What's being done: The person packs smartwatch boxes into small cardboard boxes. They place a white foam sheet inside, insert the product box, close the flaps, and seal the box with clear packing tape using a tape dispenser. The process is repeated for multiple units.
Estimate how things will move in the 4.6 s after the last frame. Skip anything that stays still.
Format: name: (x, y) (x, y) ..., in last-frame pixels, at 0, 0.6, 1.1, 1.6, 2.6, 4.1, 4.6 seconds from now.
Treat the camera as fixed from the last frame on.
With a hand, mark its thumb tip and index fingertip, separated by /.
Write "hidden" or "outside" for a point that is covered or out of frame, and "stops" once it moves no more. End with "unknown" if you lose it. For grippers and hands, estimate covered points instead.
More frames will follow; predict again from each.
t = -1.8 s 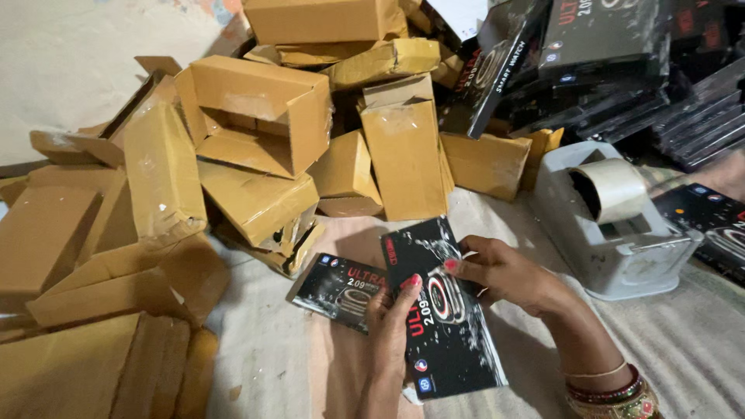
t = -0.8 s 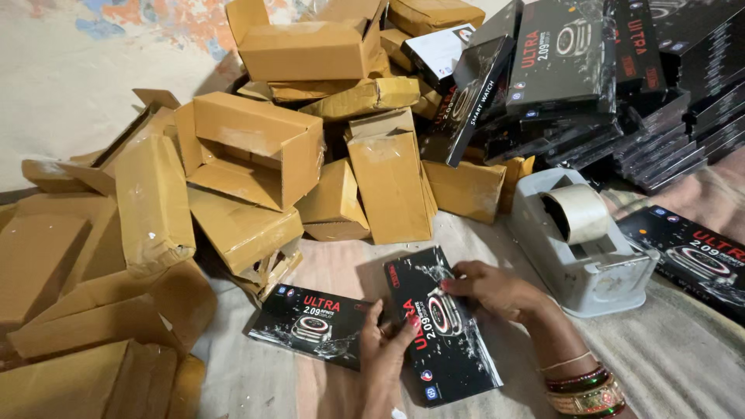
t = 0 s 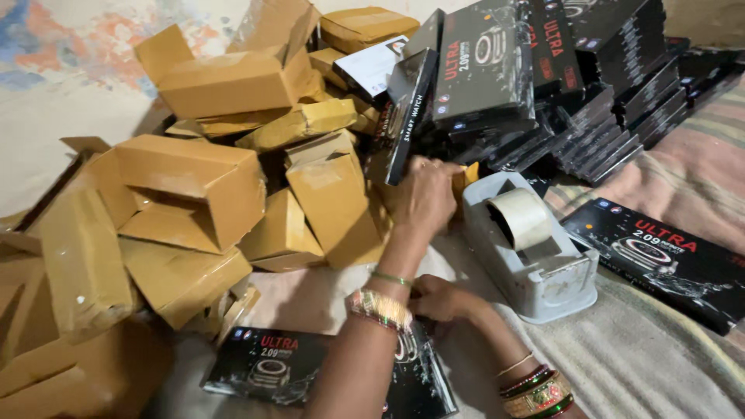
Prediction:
black smartwatch box: (417, 367) (396, 340) (390, 340) (386, 333) (385, 331) (395, 395) (395, 395)
brown cardboard box with open flaps: (229, 81) (229, 81) (202, 79) (133, 120) (55, 176) stops
flat yellow cardboard box: (239, 123) (239, 123) (239, 123) (239, 123) (259, 72) (380, 287) (370, 271)
left hand: (446, 179)/(460, 164) (398, 113)/(396, 100) (279, 50)/(274, 52) (92, 127)/(79, 121) (222, 99)/(221, 83) (340, 303)/(327, 287) (345, 288)/(327, 261)
right hand: (403, 310)/(402, 305) (387, 306)/(394, 309) (380, 309)/(385, 305) (382, 305)/(387, 305) (382, 303)/(383, 304) (388, 283)/(390, 267) (400, 267)/(395, 246)

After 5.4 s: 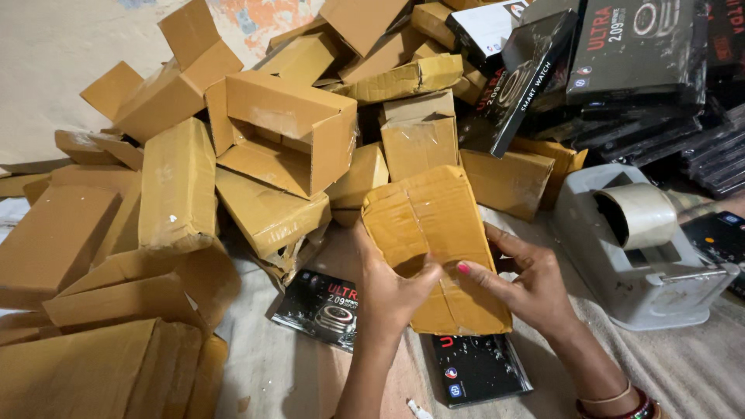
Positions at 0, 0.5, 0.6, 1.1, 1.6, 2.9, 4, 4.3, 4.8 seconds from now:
flat yellow cardboard box: (436, 253) (424, 274) (420, 277) (413, 289) (432, 278) (448, 295) (489, 265) (456, 257) (455, 270)
left hand: (432, 255)/(383, 215) (396, 242)/(359, 208) (392, 243)/(357, 213) (365, 251)/(346, 232) (421, 249)/(367, 226) (438, 281)/(427, 282) (439, 280)/(404, 228) (440, 265)/(411, 238) (432, 270)/(418, 258)
right hand: (468, 269)/(475, 223) (453, 290)/(461, 241) (447, 293)/(456, 241) (436, 313)/(444, 251) (450, 300)/(456, 248) (466, 287)/(460, 259) (568, 201)/(547, 212) (474, 253)/(540, 176) (458, 289)/(507, 223)

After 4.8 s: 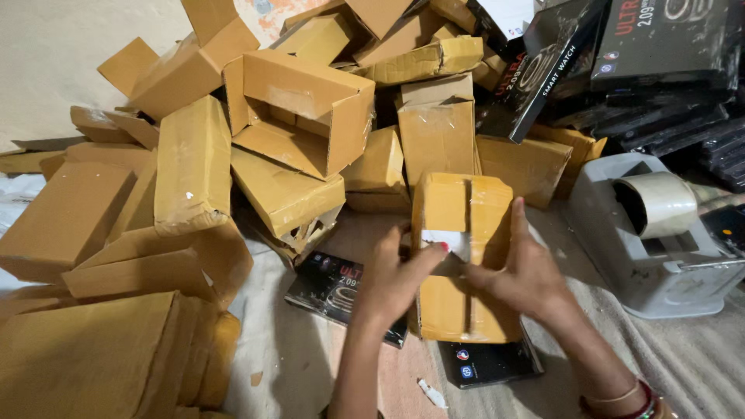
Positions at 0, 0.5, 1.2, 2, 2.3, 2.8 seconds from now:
flat yellow cardboard box: (466, 256) (447, 259) (444, 269) (435, 289) (418, 365) outside
left hand: (444, 255)/(429, 243) (383, 263)/(383, 253) (388, 252)/(393, 254) (374, 281)/(383, 270) (368, 325)/(375, 296) outside/(348, 410)
right hand: (467, 275)/(518, 212) (531, 241)/(538, 192) (494, 364)/(490, 356) (460, 294)/(461, 224) (467, 375)/(490, 276) outside/(494, 391)

